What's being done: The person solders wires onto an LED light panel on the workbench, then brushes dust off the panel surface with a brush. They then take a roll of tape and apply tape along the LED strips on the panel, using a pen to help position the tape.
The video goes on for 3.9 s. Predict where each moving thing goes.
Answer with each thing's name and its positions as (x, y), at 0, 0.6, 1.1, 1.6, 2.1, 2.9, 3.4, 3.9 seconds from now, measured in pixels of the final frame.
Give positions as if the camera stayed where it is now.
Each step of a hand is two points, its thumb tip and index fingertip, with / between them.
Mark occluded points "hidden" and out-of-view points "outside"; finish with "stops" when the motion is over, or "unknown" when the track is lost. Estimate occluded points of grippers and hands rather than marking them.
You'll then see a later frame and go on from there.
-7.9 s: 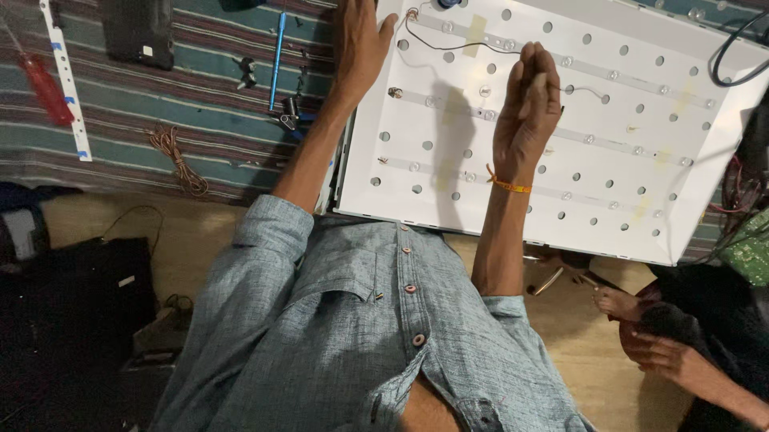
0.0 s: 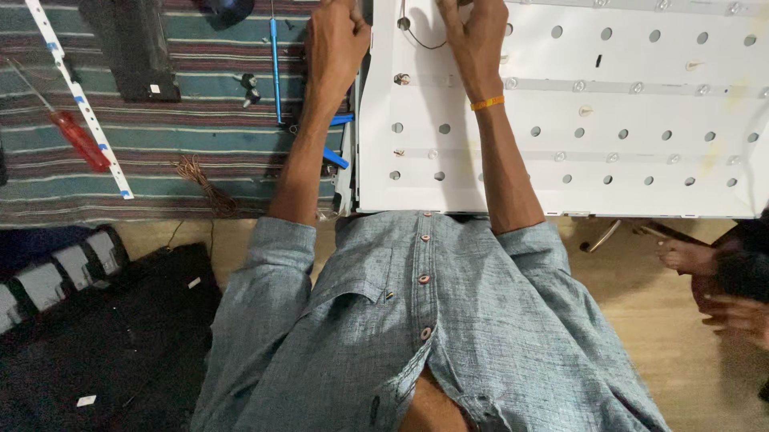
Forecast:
thin brown wire: (423, 43) (318, 62) (311, 67) (301, 55) (315, 55) (304, 56) (300, 52) (302, 31)
left hand: (365, 15)/(356, 15) (275, 102)/(276, 108) (250, 122)/(253, 129) (256, 103)/(256, 103) (230, 102)/(236, 94) (208, 98)/(215, 90) (187, 105)/(196, 95) (162, 81)/(173, 74)

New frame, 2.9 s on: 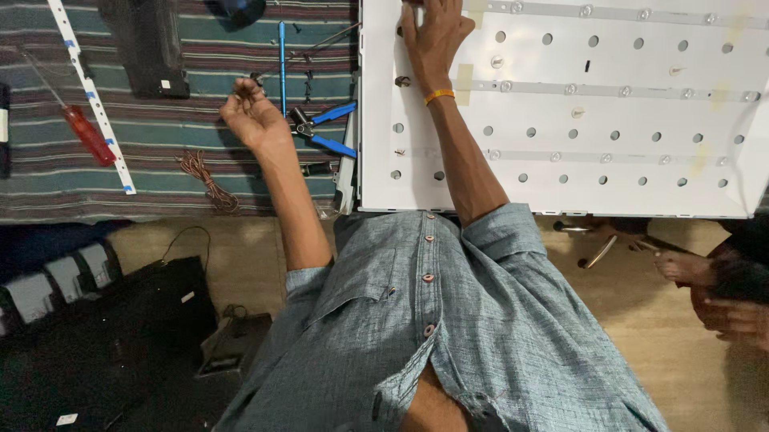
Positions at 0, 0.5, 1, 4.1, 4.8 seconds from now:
thin brown wire: (316, 47) (312, 41) (317, 16) (328, 42) (328, 42)
left hand: (220, 80)/(228, 71) (199, 84)/(208, 75) (177, 54)/(188, 48) unknown

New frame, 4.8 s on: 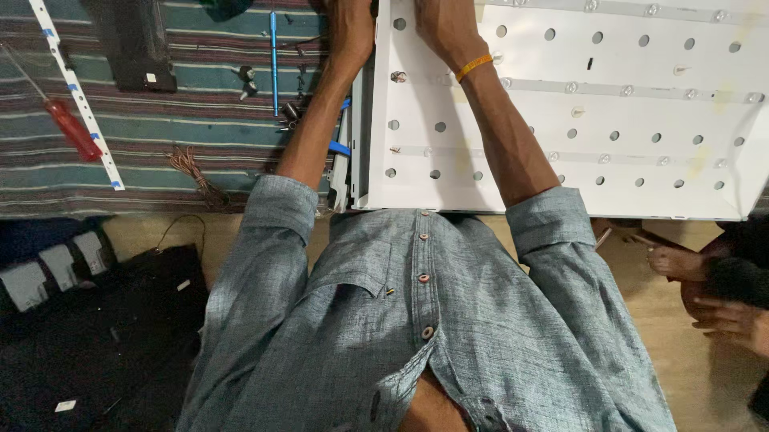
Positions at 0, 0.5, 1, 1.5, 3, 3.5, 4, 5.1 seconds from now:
thin brown wire: (308, 42) (308, 42) (308, 42) (308, 42) hidden hidden (430, 23) hidden

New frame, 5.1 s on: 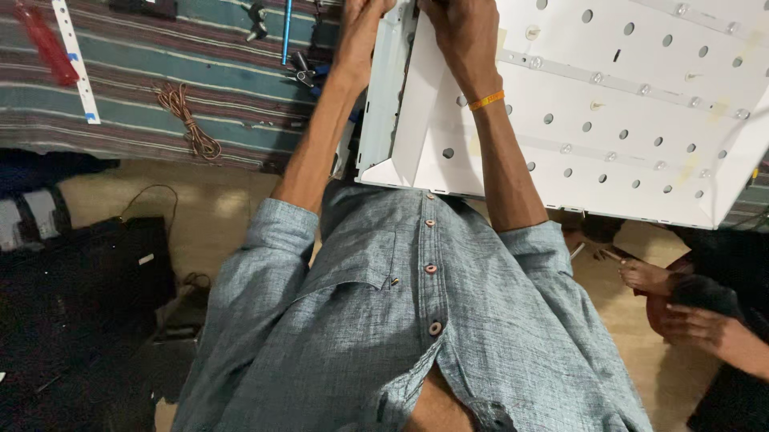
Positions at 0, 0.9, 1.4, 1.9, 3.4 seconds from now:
white LED backlight panel: (586, 70) (603, 64) (604, 67) (602, 77) (629, 58)
thin brown wire: hidden (361, 9) (370, 10) (386, 4) hidden
left hand: outside outside outside (408, 29)/(420, 21) (428, 15)/outside
right hand: outside/(434, 1) (356, 91)/(367, 57) (371, 98)/(373, 91) (374, 114)/(383, 110) (382, 111)/(391, 96)

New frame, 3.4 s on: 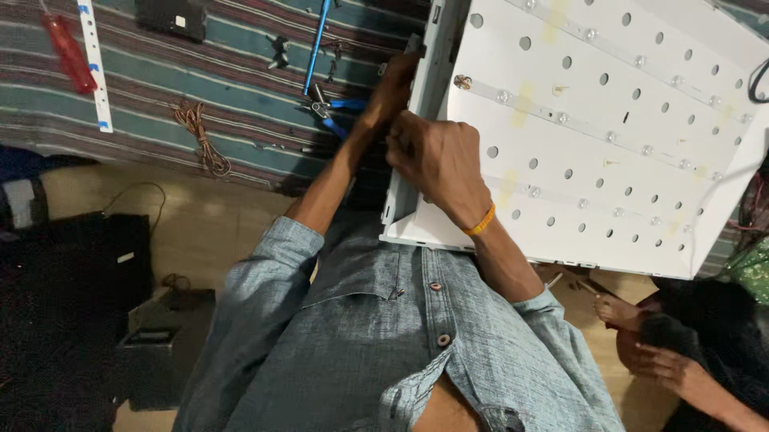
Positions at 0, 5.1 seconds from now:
white LED backlight panel: (598, 122) (568, 128)
left hand: (433, 64)/(442, 44) (424, 25)/(410, 30)

